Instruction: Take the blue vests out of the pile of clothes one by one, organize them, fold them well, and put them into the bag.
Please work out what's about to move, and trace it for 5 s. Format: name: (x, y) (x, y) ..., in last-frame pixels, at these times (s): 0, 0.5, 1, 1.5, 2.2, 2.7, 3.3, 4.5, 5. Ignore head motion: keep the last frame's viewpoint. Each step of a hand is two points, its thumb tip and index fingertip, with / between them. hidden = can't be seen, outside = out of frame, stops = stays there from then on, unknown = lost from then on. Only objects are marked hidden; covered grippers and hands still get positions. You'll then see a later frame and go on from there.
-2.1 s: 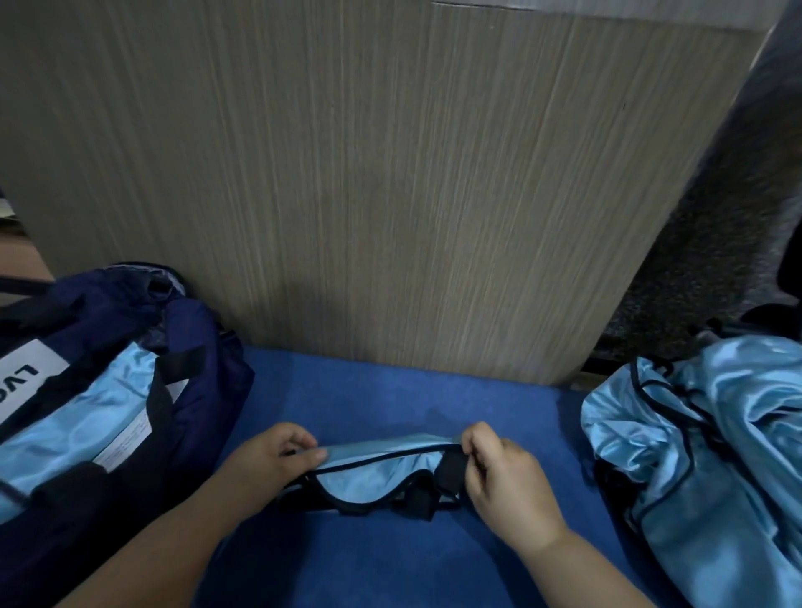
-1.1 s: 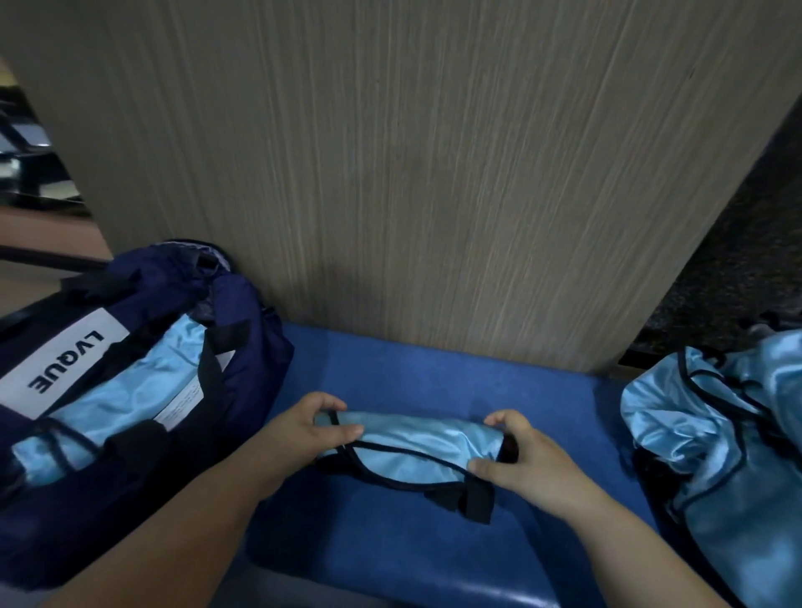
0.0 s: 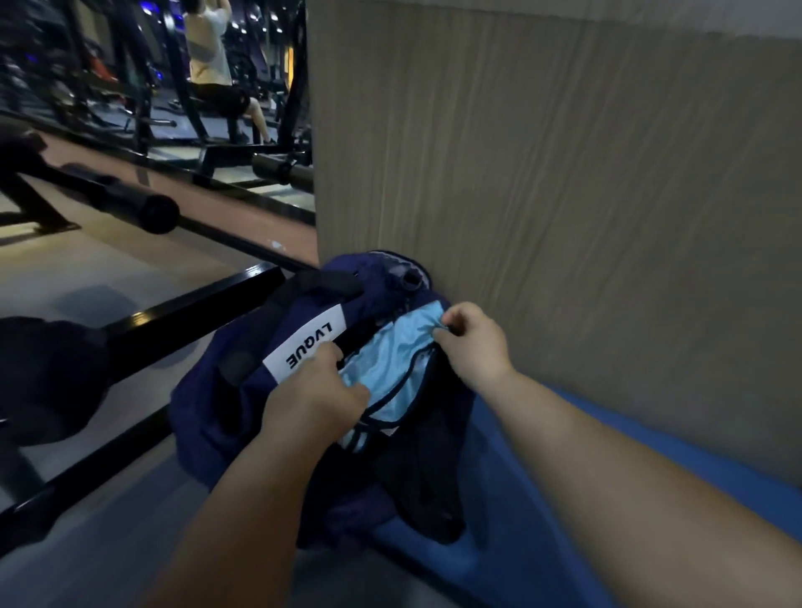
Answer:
light blue vest with black trim, folded: (395, 364) (359, 363) (368, 395) (542, 436) stops
light blue vest with black trim and side straps: hidden hidden hidden outside outside outside (694, 525) (709, 561) (726, 571)
left hand: (357, 380)/(339, 350) (380, 390)/(406, 367) (445, 389)/(449, 369) outside outside outside (628, 422)/(566, 399) (577, 427)/(584, 439) (534, 412)/(491, 379)
right hand: (436, 328)/(444, 326) (407, 341)/(401, 336) (534, 412)/(524, 412) outside outside outside outside outside outside

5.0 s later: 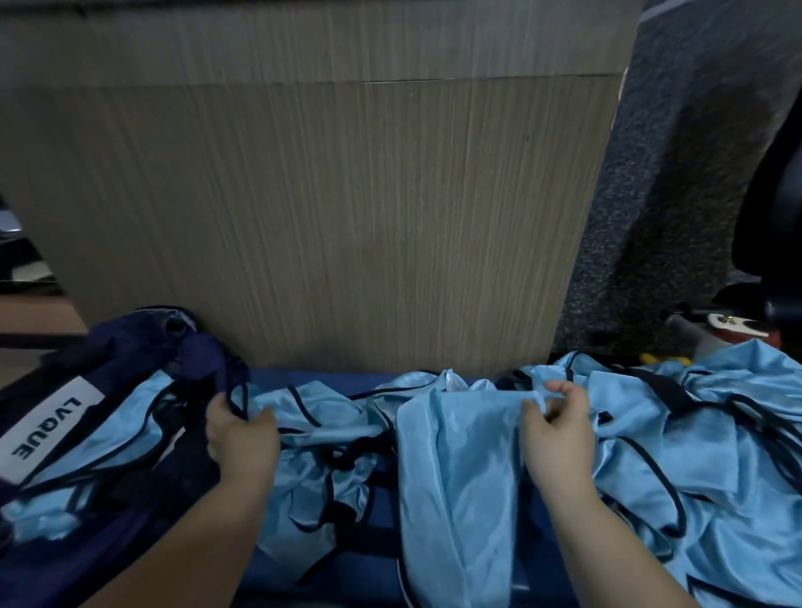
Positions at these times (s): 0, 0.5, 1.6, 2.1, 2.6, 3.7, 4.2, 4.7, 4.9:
light blue vest with black trim and side straps: (407, 464) (414, 480) (427, 491) (437, 493) (437, 504) (460, 510) (464, 497) (446, 494) (427, 491)
left hand: (270, 404)/(235, 390) (364, 454)/(362, 457) (395, 452)/(402, 447) (398, 470)/(404, 454) (408, 454)/(418, 456) (442, 498)/(423, 474) (439, 434)/(424, 437) (415, 392)/(424, 410) (429, 396)/(447, 414)
right hand: (530, 399)/(541, 385) (451, 505)/(445, 478) (464, 444)/(468, 459) (504, 450)/(502, 413) (450, 478)/(447, 443) (480, 479)/(501, 473) (519, 448)/(524, 443) (460, 488)/(476, 406) (435, 488)/(453, 457)

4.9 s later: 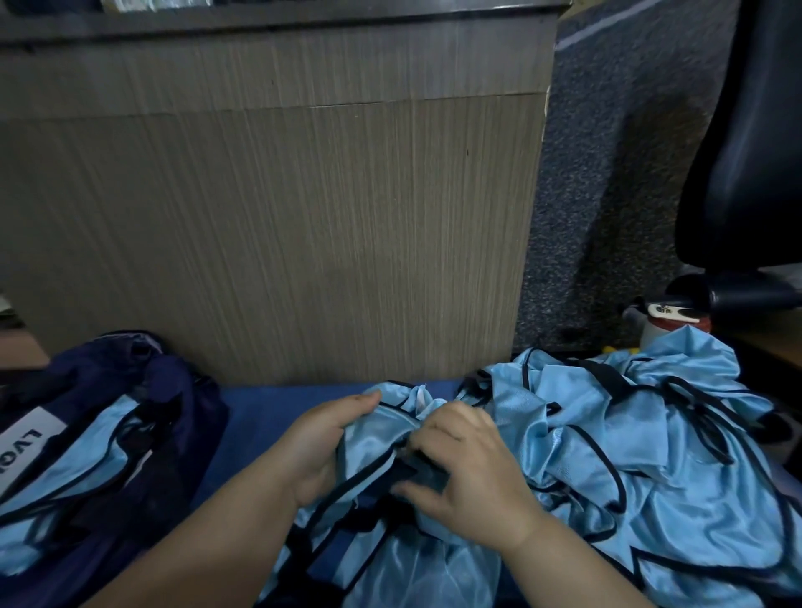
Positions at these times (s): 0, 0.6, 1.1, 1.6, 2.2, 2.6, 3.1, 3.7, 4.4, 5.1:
light blue vest with black trim and side straps: (382, 489) (399, 491) (437, 476) (442, 495) (412, 495) (413, 521) (440, 488) (439, 525) (434, 509) (377, 498)
left hand: (381, 398)/(402, 415) (379, 390)/(403, 408) (422, 464)/(399, 478) (433, 459)/(416, 483) (401, 429)/(374, 443) (413, 427)/(401, 449) (412, 405)/(395, 425) (442, 423)/(444, 401) (414, 407)/(388, 418) (324, 328)/(335, 327)
right hand: (390, 485)/(406, 455) (443, 445)/(443, 439) (555, 384)/(559, 380) (527, 399)/(490, 386) (475, 425)/(471, 434) (438, 440)/(432, 403) (460, 413)/(463, 422) (412, 459)/(409, 473) (423, 439)/(410, 432) (338, 359)/(363, 361)

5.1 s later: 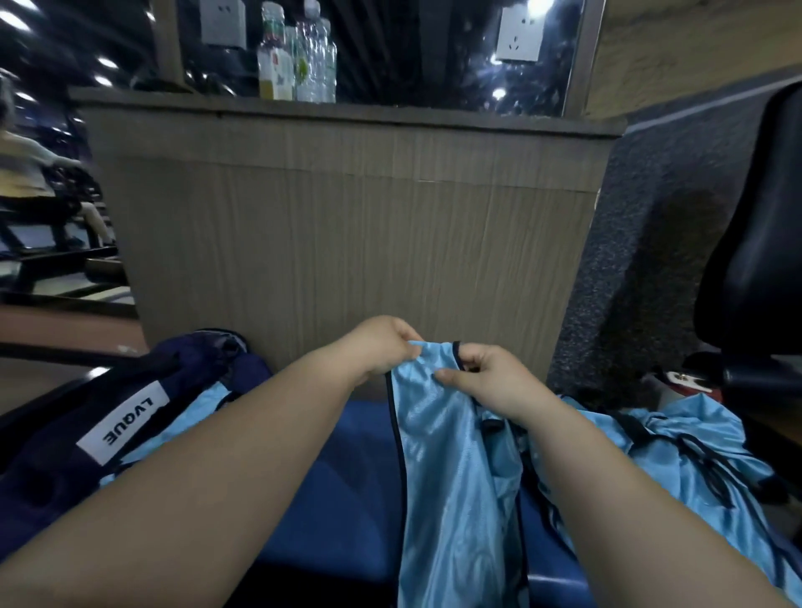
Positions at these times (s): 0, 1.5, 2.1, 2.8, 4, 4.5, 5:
light blue vest with black trim and side straps: (451, 483) (365, 322) (384, 289) (353, 307) (415, 284) (414, 302) (405, 291)
left hand: (419, 348)/(427, 349) (377, 114)/(367, 138) (405, 153)/(400, 156) (395, 104)/(384, 124) (211, 59)/(213, 62) (296, 63)/(269, 79) (441, 82)/(422, 85)
right hand: (432, 372)/(445, 377) (467, 130)/(471, 102) (469, 143)/(433, 118) (420, 128)/(432, 130) (580, 7)/(592, 51) (569, 62)/(592, 97) (463, 82)/(429, 79)

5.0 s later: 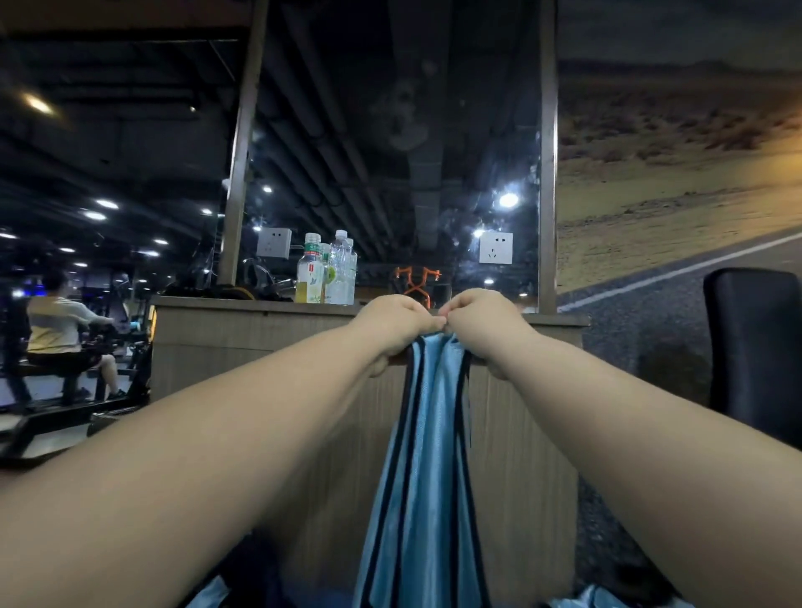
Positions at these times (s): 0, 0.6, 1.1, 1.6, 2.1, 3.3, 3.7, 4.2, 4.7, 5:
light blue vest with black trim and side straps: (426, 489) (427, 495) (431, 498) (453, 491) (420, 574) outside outside outside (430, 600) outside
left hand: (446, 323)/(432, 327) (426, 325)/(416, 305) (437, 392)/(438, 369) (427, 445)/(433, 439) (423, 464)/(419, 452) (426, 522)/(445, 521) (465, 540)/(439, 544) (422, 580)/(408, 572) (431, 567)/(420, 545) (452, 569)/(442, 544)
right hand: (461, 321)/(437, 322) (423, 352)/(405, 324) (432, 314)/(438, 318) (501, 316)/(509, 317) (410, 472)/(404, 434) (451, 526)/(444, 489) (441, 497)/(425, 472) (456, 467)/(441, 483) (457, 437)/(440, 444) (441, 434)/(426, 442)

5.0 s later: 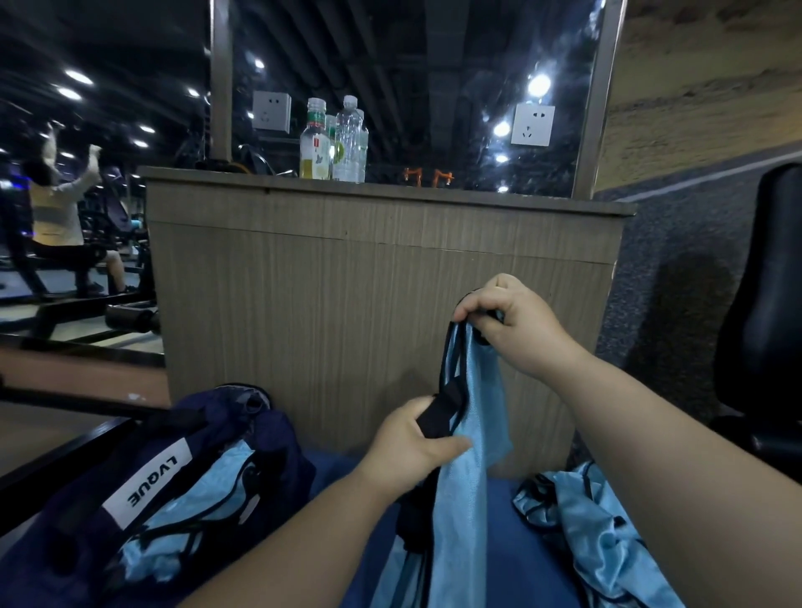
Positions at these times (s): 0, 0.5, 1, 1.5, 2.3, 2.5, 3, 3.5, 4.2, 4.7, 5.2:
light blue vest with black trim and side straps: (457, 476) (460, 471) (477, 467) (457, 461) (454, 503) (457, 499) (451, 474) (423, 499) (382, 545) (353, 541) (396, 542)
left hand: (470, 440)/(461, 419) (473, 426)/(456, 412) (478, 439)/(476, 412) (433, 429)/(435, 397) (430, 424)/(440, 404) (413, 448)/(429, 423) (375, 450)/(380, 447) (339, 415)/(345, 420) (262, 440)/(259, 432) (449, 535)/(441, 523) (467, 605)/(467, 517)
right hand: (467, 316)/(452, 320) (479, 307)/(463, 314) (492, 302)/(476, 308) (557, 317)/(534, 321) (456, 412)/(446, 418) (446, 416)/(451, 417) (476, 399)/(508, 409) (457, 444)/(475, 454) (520, 452)/(532, 459) (535, 533)/(544, 523) (558, 471)/(561, 479)

